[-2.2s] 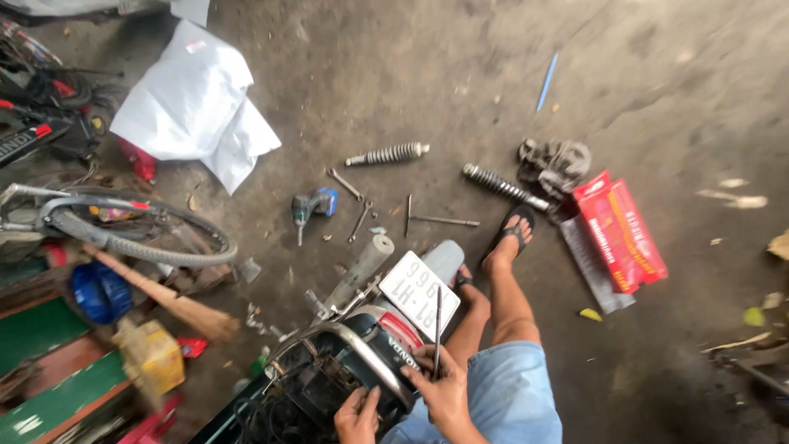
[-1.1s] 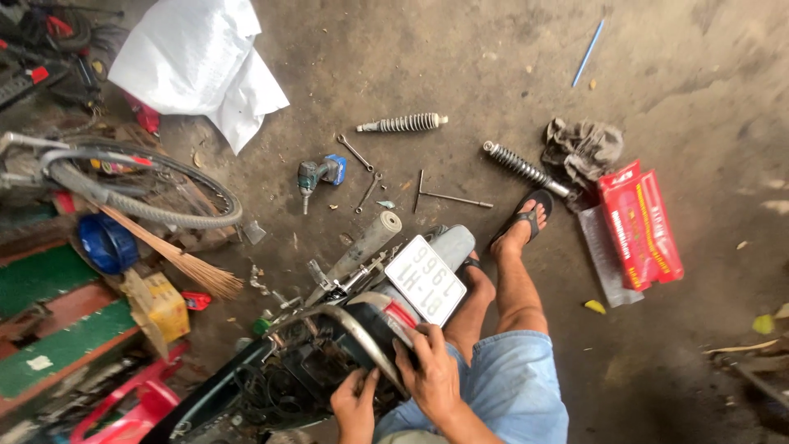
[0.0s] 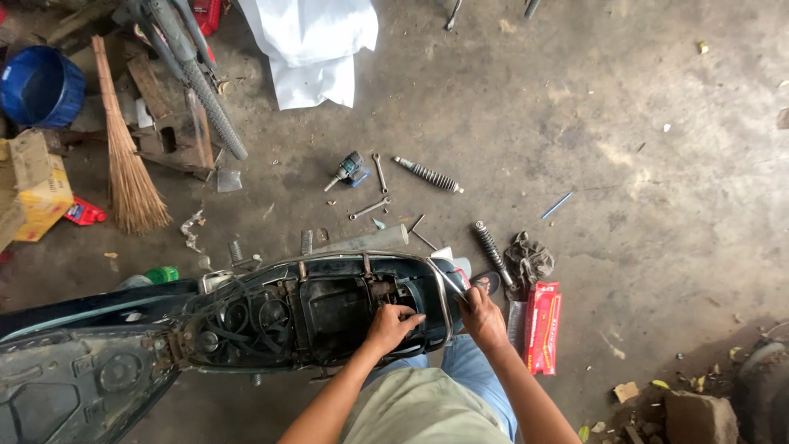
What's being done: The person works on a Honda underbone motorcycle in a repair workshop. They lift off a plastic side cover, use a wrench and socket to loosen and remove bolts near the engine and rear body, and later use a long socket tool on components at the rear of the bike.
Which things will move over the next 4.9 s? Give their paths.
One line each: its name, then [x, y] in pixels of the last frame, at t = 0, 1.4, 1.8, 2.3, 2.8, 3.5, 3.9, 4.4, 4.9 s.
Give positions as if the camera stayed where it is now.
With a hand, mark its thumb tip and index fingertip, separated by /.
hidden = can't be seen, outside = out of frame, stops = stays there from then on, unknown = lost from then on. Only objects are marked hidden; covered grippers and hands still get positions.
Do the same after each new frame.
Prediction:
long screwdriver with black handle: [457, 287] [454, 295] [456, 291] [460, 290] [457, 295] [466, 298] [469, 303] [419, 312] [408, 307]
left hand: [422, 317]/[415, 316] [421, 321]/[416, 316] [422, 324]/[415, 314] [423, 326]/[415, 316] [423, 325]/[415, 316] [411, 313]/[394, 263] [400, 294]/[395, 270] [390, 289]/[412, 279] [395, 295]/[416, 291]
right hand: [458, 300]/[467, 296] [456, 304]/[463, 296] [457, 300]/[462, 291] [460, 299]/[469, 295] [459, 300]/[463, 293] [455, 328]/[472, 285] [459, 330]/[478, 289] [421, 329]/[426, 321] [413, 329]/[416, 322]

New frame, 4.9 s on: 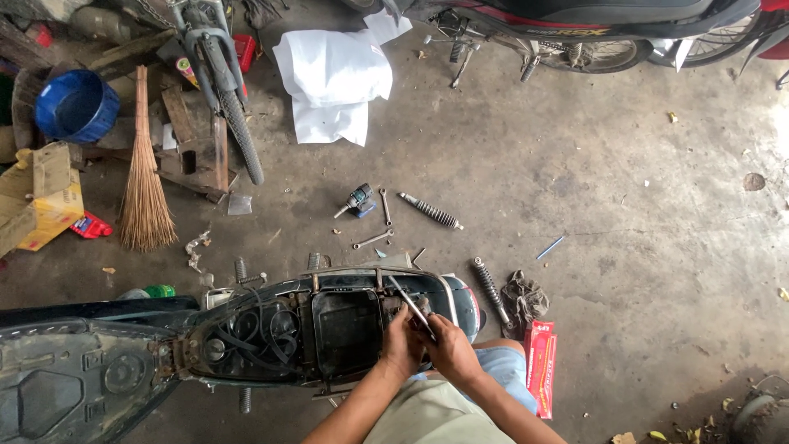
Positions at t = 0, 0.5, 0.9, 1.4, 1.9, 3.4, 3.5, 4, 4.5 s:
long screwdriver with black handle: [418, 313] [444, 290] [422, 288] [409, 291] [411, 296] [414, 302] [416, 303] [420, 299] [418, 305]
left hand: [403, 305]/[424, 301] [410, 317]/[411, 283] [416, 312]/[416, 287] [418, 315]/[414, 301] [421, 318]/[415, 304] [422, 315]/[417, 306] [421, 315]/[415, 305] [411, 312]/[413, 298] [419, 312]/[410, 302]
right hand: [423, 335]/[425, 328] [434, 311]/[440, 306] [420, 308]/[426, 300] [419, 309]/[423, 302] [426, 308]/[423, 302] [425, 310]/[427, 303] [425, 308]/[427, 299] [425, 305]/[427, 302] [423, 312]/[420, 301]

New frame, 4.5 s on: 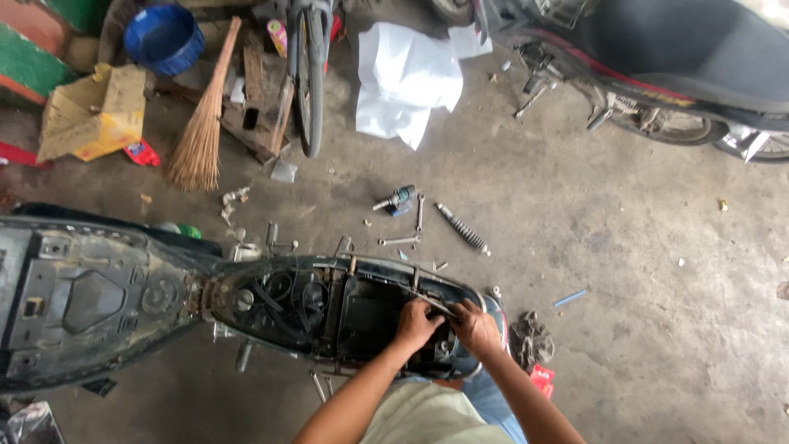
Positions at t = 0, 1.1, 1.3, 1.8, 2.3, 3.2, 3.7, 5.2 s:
long screwdriver with black handle: [446, 311] [443, 308] [442, 310] [447, 300] [489, 352] [494, 341] [493, 335] [482, 319]
right hand: [449, 318]/[449, 308] [444, 314]/[453, 311] [442, 315]/[451, 312] [446, 310]/[458, 315] [496, 370]/[498, 355] [507, 347]/[506, 348] [506, 331]/[516, 348] [480, 329]/[484, 325]

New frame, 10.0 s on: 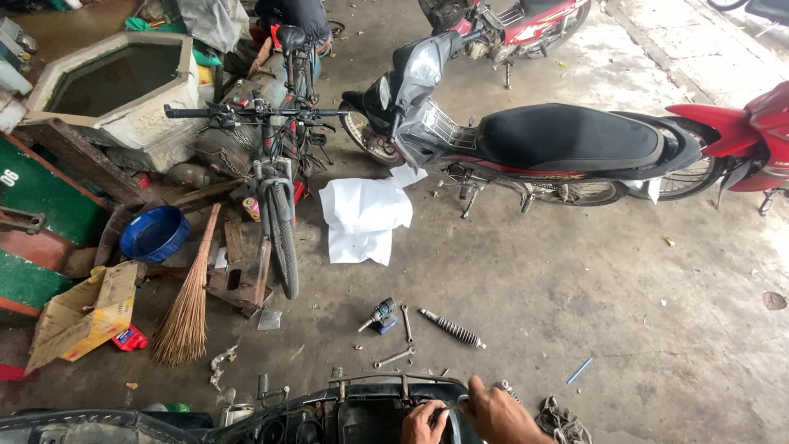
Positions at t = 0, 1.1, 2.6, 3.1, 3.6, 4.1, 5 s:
long screwdriver with black handle: [466, 398] [453, 400] [517, 425] outside outside outside hidden
left hand: [447, 411]/[442, 403] [442, 414]/[434, 403] [439, 443]/[438, 433] outside outside [453, 442]/[452, 429] [458, 443]/[458, 432]
right hand: [460, 405]/[478, 398] [443, 405]/[467, 396] [536, 403]/[540, 403] outside/[513, 395] outside/[508, 403] stops

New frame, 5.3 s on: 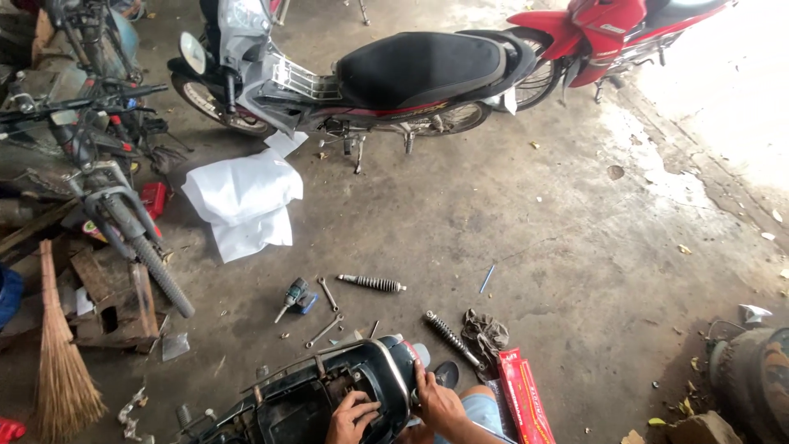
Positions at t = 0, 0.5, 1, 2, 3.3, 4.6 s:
long screwdriver with black handle: hidden [424, 371] [431, 383] [410, 414] [388, 432] [393, 426]
left hand: [374, 415]/[376, 404] [372, 418]/[368, 408] [373, 421]/[365, 407] [376, 425]/[368, 414] [376, 425]/[367, 415] [356, 435]/[338, 409]
right hand: [411, 411]/[422, 359] [417, 374]/[425, 362] [411, 377]/[416, 377] [407, 406]/[416, 401] [390, 443]/[393, 422] [424, 439]/[398, 417]

